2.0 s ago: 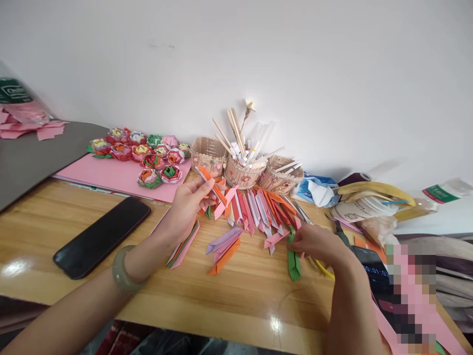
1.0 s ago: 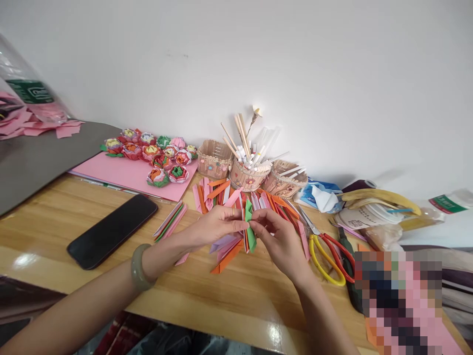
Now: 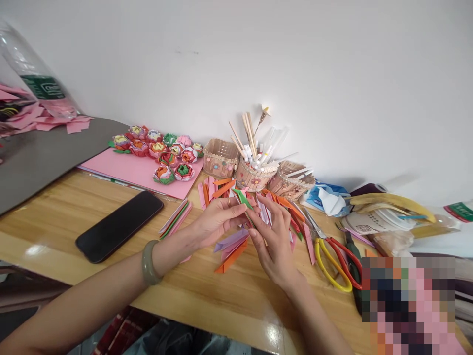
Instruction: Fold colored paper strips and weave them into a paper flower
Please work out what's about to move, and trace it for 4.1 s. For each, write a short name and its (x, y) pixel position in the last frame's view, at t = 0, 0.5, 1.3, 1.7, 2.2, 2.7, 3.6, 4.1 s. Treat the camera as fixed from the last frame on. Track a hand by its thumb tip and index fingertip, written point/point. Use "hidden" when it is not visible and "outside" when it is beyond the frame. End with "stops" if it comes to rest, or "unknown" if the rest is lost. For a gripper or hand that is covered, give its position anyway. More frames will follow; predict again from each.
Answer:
bundle of folded paper strips: (242, 203) (238, 202) (202, 163) (205, 165) (220, 179) (244, 209) (242, 205) (241, 205)
folded green paper strip: (242, 199) (239, 199) (202, 160) (205, 162) (221, 177) hidden hidden hidden
folded pink paper strip: hidden hidden (253, 213) (258, 209) (279, 204) (246, 203) (242, 200) hidden
left hand: (248, 208)/(249, 206) (241, 199)/(243, 199) (200, 153)/(206, 149) (202, 156)/(208, 152) (222, 171)/(226, 167) (249, 207)/(255, 206) (246, 205)/(247, 204) (251, 213)/(252, 217)
right hand: (252, 229)/(243, 210) (256, 223)/(246, 215) (258, 227)/(263, 233) (270, 223)/(269, 230) (288, 209)/(287, 213) (256, 226)/(247, 219) (255, 227)/(247, 206) (248, 226)/(240, 218)

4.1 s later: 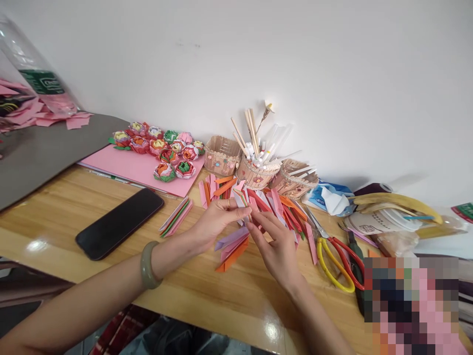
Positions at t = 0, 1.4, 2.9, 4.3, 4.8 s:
bundle of folded paper strips: (242, 203) (235, 225) (241, 218) (240, 218) (239, 222)
left hand: (254, 212)/(254, 216) (232, 227)/(225, 226) unknown
right hand: (250, 224)/(242, 217) (242, 237)/(235, 234) (248, 233)/(241, 226) (246, 235)/(236, 230) (239, 244)/(233, 244)

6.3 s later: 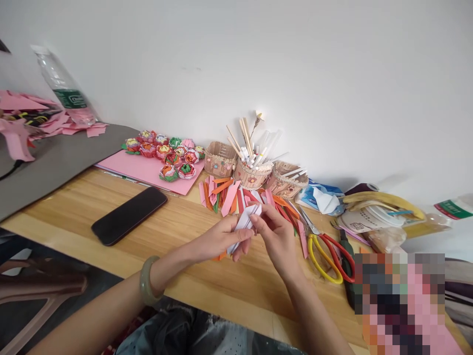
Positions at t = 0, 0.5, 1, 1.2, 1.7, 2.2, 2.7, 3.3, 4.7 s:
bundle of folded paper strips: (245, 226) (245, 223) (246, 223) (245, 221) (238, 233) (239, 239) (248, 248) (303, 231) (250, 217)
folded purple paper strips: hidden hidden hidden hidden hidden hidden (238, 229) (231, 222) (216, 205)
folded orange paper strip: (221, 256) (221, 256) (221, 256) (221, 256) hidden hidden hidden (232, 231) (209, 209)
left hand: (259, 231)/(248, 244) (257, 228)/(245, 239) (254, 225)/(248, 240) (247, 215)/(252, 233) (249, 216)/(250, 241) (241, 262)/(245, 249) (247, 248)/(246, 252) (220, 237)/(223, 241) (254, 212)/(257, 195)
right hand: (251, 216)/(246, 206) (253, 214)/(250, 202) (251, 216)/(249, 210) (259, 212)/(257, 205) (254, 213)/(255, 209) (245, 243)/(233, 232) (252, 253)/(250, 253) (306, 244)/(301, 253) (254, 220)/(243, 229)

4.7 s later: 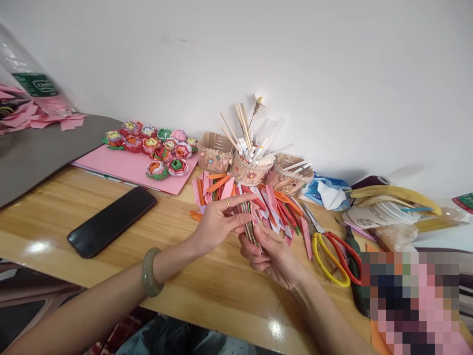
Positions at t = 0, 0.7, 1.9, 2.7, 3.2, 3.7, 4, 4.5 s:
bundle of folded paper strips: (249, 223) (247, 219) (239, 228) (251, 223) (239, 237) (240, 228) (242, 229) (247, 225)
left hand: (254, 216)/(257, 195) (261, 220)/(263, 217) (255, 217)/(250, 229) (257, 232)/(254, 239) (259, 225)/(252, 232) (260, 224)/(261, 223) (260, 223)/(259, 223) (262, 232)/(249, 240)
right hand: (253, 227)/(241, 237) (238, 238)/(243, 240) (235, 260)/(248, 200) (248, 225)/(248, 224) (232, 259)/(241, 206) (232, 247)/(246, 199) (233, 245)/(245, 199) (258, 213)/(253, 205)

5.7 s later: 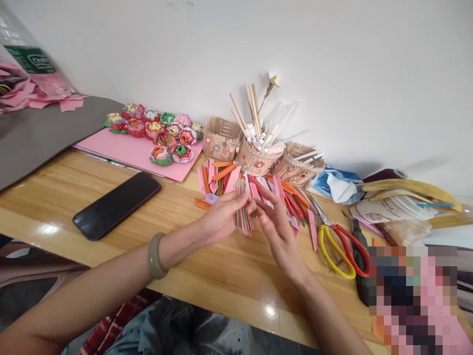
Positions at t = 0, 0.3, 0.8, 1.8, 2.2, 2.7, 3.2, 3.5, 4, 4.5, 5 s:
bundle of folded paper strips: (243, 208) (244, 203) (253, 202) (263, 211) (264, 213) (262, 211) (266, 213) (257, 225) (263, 220) (268, 217) (273, 229)
left hand: (257, 194)/(251, 209) (255, 191)/(258, 208) (259, 199)/(260, 201) (256, 216)/(247, 221) (259, 220)/(256, 217) (257, 216)/(251, 219) (261, 219)/(256, 233) (263, 219)/(268, 238) (266, 219)/(265, 235) (264, 220)/(262, 229) (259, 230)/(255, 239)
right hand: (258, 217)/(258, 191) (254, 214)/(242, 203) (258, 215)/(255, 225) (267, 215)/(265, 200) (267, 213)/(258, 205) (265, 215)/(260, 224) (266, 218)/(258, 217) (267, 218)/(261, 225) (267, 220)/(262, 224) (272, 221)/(267, 225) (280, 232)/(274, 238)

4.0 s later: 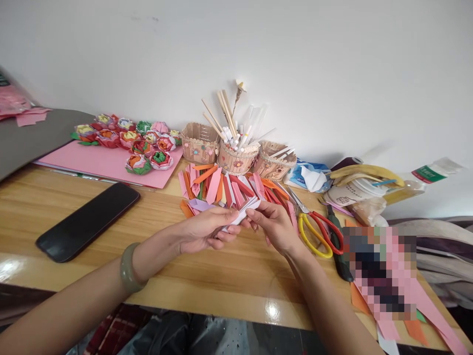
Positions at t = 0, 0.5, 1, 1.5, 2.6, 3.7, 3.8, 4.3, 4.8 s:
bundle of folded paper strips: (242, 213) (247, 210) (252, 221) (248, 220) (242, 209) (243, 203) (246, 204) (247, 209) (249, 211)
left hand: (244, 211)/(245, 227) (242, 213)/(243, 223) (240, 223)/(238, 233) (244, 223)/(238, 235) (239, 211)/(238, 222) (239, 206)/(237, 214) (240, 207)/(238, 215) (246, 209)/(237, 221) (246, 212)/(238, 219)
right hand: (245, 212)/(242, 217) (249, 212)/(246, 218) (257, 221)/(254, 229) (276, 288)/(276, 291) (286, 218)/(276, 231) (240, 208)/(243, 212) (241, 209)/(246, 214) (243, 215)/(249, 221) (244, 217)/(250, 223)

